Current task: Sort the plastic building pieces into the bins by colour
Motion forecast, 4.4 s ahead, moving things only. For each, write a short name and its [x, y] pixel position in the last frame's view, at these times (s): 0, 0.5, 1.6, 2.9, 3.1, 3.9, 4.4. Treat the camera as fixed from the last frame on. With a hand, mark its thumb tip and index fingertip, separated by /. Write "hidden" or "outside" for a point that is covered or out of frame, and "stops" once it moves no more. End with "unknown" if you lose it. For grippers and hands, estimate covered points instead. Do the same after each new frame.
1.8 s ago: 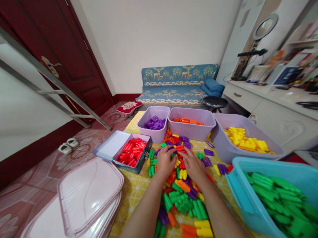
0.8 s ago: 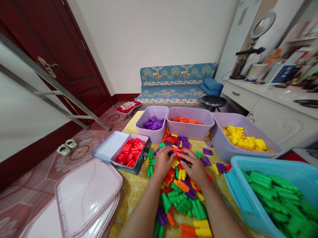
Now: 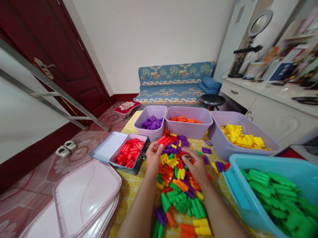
red plastic building piece: [163, 141] [144, 138] hidden hidden hidden hidden hidden
red plastic building piece: [181, 155] [181, 155] [183, 154] [143, 140] [136, 142] hidden hidden
left hand: [163, 144]/[160, 144] [144, 141]/[146, 140] [172, 157]/[174, 149] [147, 144]/[148, 141] [142, 144]/[141, 141] [171, 160]/[173, 155] [169, 154]/[171, 151]
right hand: [184, 156]/[182, 151] [184, 157]/[182, 151] [188, 158]/[186, 147] [189, 154]/[191, 147] [190, 154]/[191, 146] [185, 156]/[183, 154] [181, 161]/[177, 152]

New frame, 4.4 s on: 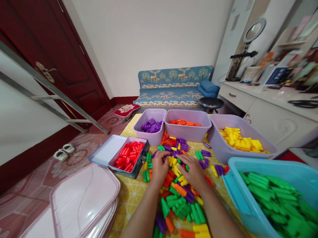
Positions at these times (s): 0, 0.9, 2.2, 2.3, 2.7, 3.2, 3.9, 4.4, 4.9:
orange plastic building piece: hidden hidden hidden hidden hidden hidden hidden [178, 155] [187, 152]
left hand: [168, 157]/[170, 154] [167, 154]/[170, 151] [166, 155]/[166, 149] [167, 156]/[162, 147] [176, 164]/[174, 151] [177, 157]/[181, 153] [174, 158]/[180, 157] [178, 158]/[175, 151] [174, 159]/[178, 156]
right hand: [180, 164]/[176, 156] [185, 157]/[183, 153] [191, 157]/[192, 150] [192, 157]/[198, 150] [181, 161]/[184, 152] [194, 155]/[186, 153] [187, 156]/[183, 155] [183, 160]/[182, 157] [191, 155]/[190, 152]

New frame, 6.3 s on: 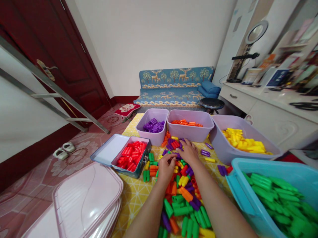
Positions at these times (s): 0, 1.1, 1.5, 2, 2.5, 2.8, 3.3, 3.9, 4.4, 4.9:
purple plastic building piece: hidden hidden hidden [174, 158] [166, 146] hidden hidden hidden hidden hidden
left hand: [174, 158]/[178, 156] [178, 161]/[181, 156] [177, 165]/[181, 153] [179, 161]/[176, 155] [168, 148]/[166, 144] [157, 127]/[160, 132] [171, 147]/[172, 146] [174, 145]/[173, 137] [175, 141]/[174, 137] [179, 144]/[174, 137]
right hand: [178, 148]/[180, 141] [192, 164]/[194, 156] [185, 163]/[183, 152] [185, 165]/[182, 155] [185, 162]/[185, 155] [185, 162]/[184, 155] [185, 163]/[184, 156] [185, 164]/[182, 158] [185, 163]/[182, 159] [187, 151]/[187, 149]

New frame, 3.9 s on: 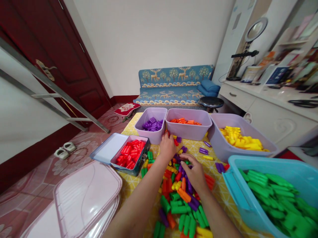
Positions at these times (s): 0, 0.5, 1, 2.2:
bunch of red and orange building pieces: [171, 139] [172, 139] hidden [174, 145]
left hand: [172, 143]/[172, 136] [173, 139]/[173, 136] [178, 143]/[173, 135] [183, 149]/[181, 142]
right hand: [183, 162]/[180, 156] [183, 161]/[180, 157] [185, 149]/[185, 147] [184, 147]/[185, 144]

